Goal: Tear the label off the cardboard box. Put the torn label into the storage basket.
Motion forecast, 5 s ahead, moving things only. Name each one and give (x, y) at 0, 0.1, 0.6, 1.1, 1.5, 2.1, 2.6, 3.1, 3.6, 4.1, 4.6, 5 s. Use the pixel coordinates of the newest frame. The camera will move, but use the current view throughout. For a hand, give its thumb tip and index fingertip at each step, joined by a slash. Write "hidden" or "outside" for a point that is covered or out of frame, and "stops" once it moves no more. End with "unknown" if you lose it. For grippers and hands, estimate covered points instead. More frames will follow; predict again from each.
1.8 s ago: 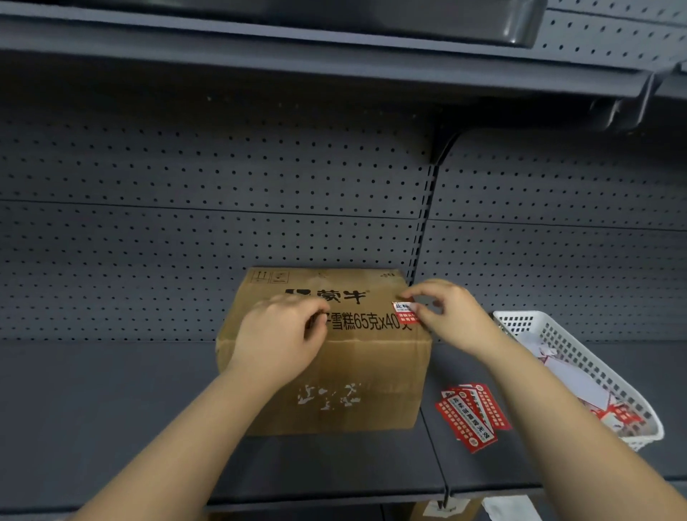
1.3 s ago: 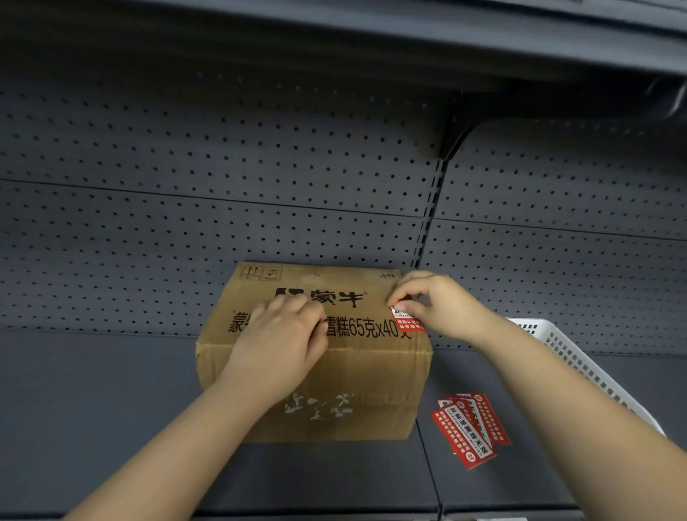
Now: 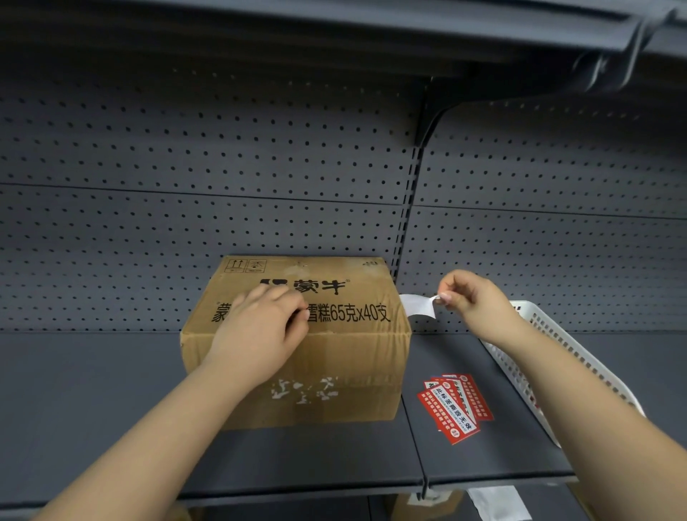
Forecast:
old red and white sticker label: (419, 305) (418, 306) (412, 303) (414, 306) (423, 313) (440, 345) (464, 390) (469, 432) (511, 421) (535, 434) (581, 454) (600, 421)
left hand: (304, 311)/(303, 311) (304, 312)/(303, 312) (306, 311)/(304, 312) (305, 309)/(304, 309) (306, 306)/(306, 303) (303, 278)/(312, 272) (455, 380)/(460, 373) (466, 413)/(458, 412) (507, 410)/(513, 414) (538, 431)/(550, 421) (590, 440)/(599, 443) (602, 433)/(587, 389)
right hand: (443, 295)/(442, 301) (444, 298)/(443, 304) (412, 286)/(419, 300) (406, 297)/(410, 289) (421, 309)/(424, 288) (440, 343)/(446, 315) (456, 389)/(471, 358) (460, 423)/(461, 408) (512, 417)/(518, 423) (540, 446)/(537, 445) (588, 455)/(610, 459) (609, 448)/(628, 410)

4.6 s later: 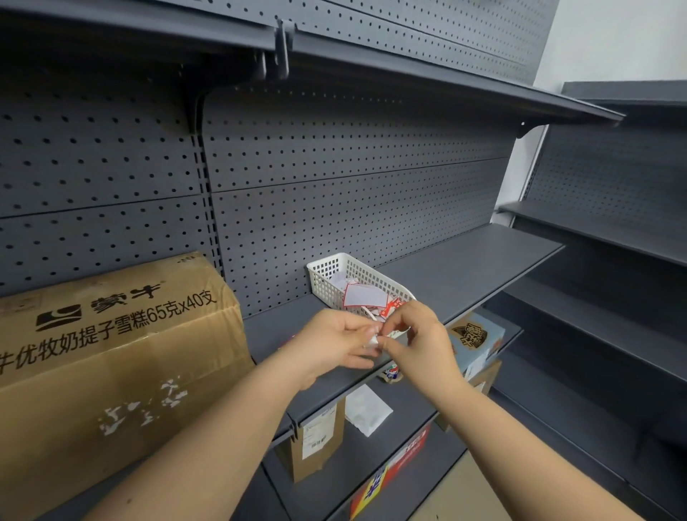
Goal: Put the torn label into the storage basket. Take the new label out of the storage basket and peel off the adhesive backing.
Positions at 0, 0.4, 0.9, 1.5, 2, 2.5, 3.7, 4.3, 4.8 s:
old red and white sticker label: (376, 339) (380, 313) (384, 313) (401, 295) (384, 278) (393, 287) stops
new red and white sticker label: (307, 366) (307, 366) (307, 366) (307, 366) (307, 366) (308, 358) (344, 290) (397, 269) (402, 265)
left hand: (375, 327)/(383, 327) (380, 320)/(368, 296) (380, 314)/(372, 280) (332, 323)/(337, 287) (320, 345)/(319, 317) (321, 368)/(291, 345) (357, 295)/(343, 283) (364, 277)/(373, 275) (376, 275)/(387, 272)
right hand: (379, 338)/(387, 333) (387, 327)/(392, 299) (382, 314)/(384, 308) (401, 297)/(390, 298) (391, 275)/(379, 274) (390, 294)/(380, 292) (359, 291)/(360, 299) (415, 263)/(413, 267) (421, 256)/(419, 259)

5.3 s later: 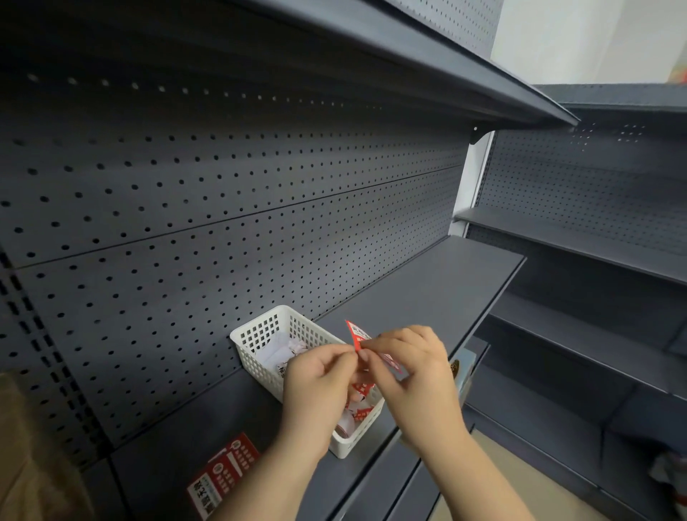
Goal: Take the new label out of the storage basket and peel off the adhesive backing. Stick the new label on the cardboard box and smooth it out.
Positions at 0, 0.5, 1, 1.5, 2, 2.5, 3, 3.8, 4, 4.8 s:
new red and white sticker label: (370, 346) (368, 345) (363, 347) (401, 336) (441, 331) (357, 344) (345, 341) (270, 491) outside hidden
white red-edged backing paper: hidden hidden hidden (348, 340) (301, 349) hidden hidden hidden hidden hidden
left hand: (349, 359)/(373, 362) (367, 357)/(371, 368) (366, 356)/(368, 366) (308, 355)/(321, 366) (272, 356)/(267, 370) (337, 333)/(353, 339) (316, 322)/(342, 334) (234, 477)/(242, 469) outside unknown
right hand: (364, 352)/(360, 349) (371, 357)/(369, 355) (376, 355)/(369, 355) (433, 346)/(422, 348) (469, 340)/(455, 337) (367, 340)/(355, 341) (384, 327)/(384, 333) (328, 442)/(325, 454) outside outside

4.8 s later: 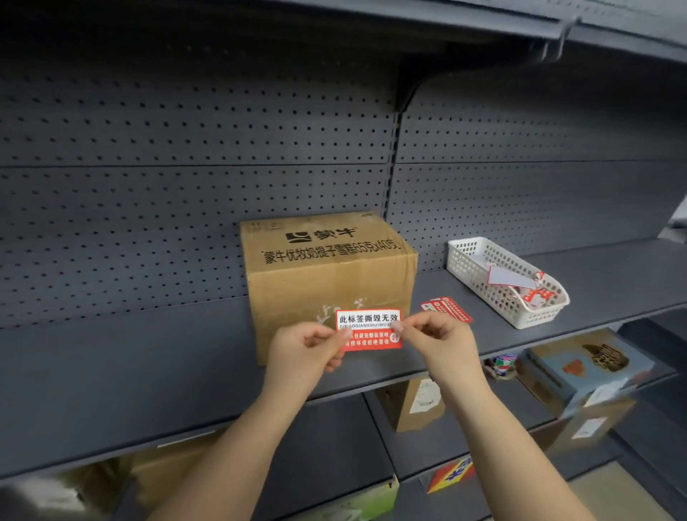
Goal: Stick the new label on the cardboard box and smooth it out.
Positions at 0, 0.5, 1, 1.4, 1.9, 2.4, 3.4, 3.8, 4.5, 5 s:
new red and white sticker label: (369, 330) (350, 333) (351, 318) (350, 315) (349, 313) stops
left hand: (349, 329)/(343, 342) (331, 329)/(321, 357) (333, 319)/(323, 336) (328, 317)/(320, 333) (328, 312)/(321, 331) (334, 341)/(321, 341) (318, 360)/(314, 320) (329, 366)/(328, 325) (325, 363)/(326, 324) (339, 347)/(333, 302)
right hand: (394, 323)/(397, 329) (368, 326)/(371, 328) (366, 309)/(368, 316) (365, 307)/(367, 313) (363, 303)/(366, 311) (377, 322)/(377, 310) (388, 333)/(365, 298) (372, 349)/(346, 313) (386, 341)/(352, 316) (381, 336)/(350, 304)

